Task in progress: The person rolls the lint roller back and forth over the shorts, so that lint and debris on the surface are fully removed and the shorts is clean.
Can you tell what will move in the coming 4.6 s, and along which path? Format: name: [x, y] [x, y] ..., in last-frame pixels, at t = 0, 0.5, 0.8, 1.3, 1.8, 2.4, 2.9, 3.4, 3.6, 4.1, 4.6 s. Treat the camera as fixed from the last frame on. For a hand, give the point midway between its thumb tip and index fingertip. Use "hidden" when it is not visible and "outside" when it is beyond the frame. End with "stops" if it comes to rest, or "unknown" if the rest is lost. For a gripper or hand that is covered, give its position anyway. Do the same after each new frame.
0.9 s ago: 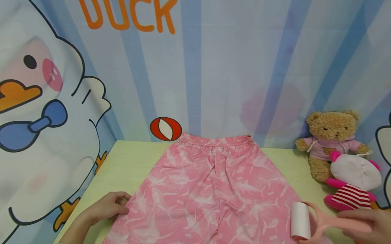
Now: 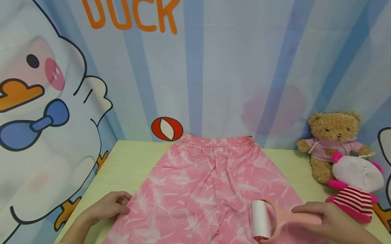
pink lint roller: [278, 219] [262, 218] [253, 219] [246, 218] [252, 188] [281, 154] [289, 156] [291, 157] stops
left hand: [137, 200] [137, 199] [137, 200] [137, 200] [137, 200] [137, 200] [137, 200] [137, 199] [137, 200] [137, 199] [132, 193]
right hand: [288, 212] [272, 210] [264, 210] [258, 211] [263, 186] [282, 160] [289, 161] [290, 163] [289, 165] [289, 167] [294, 165]

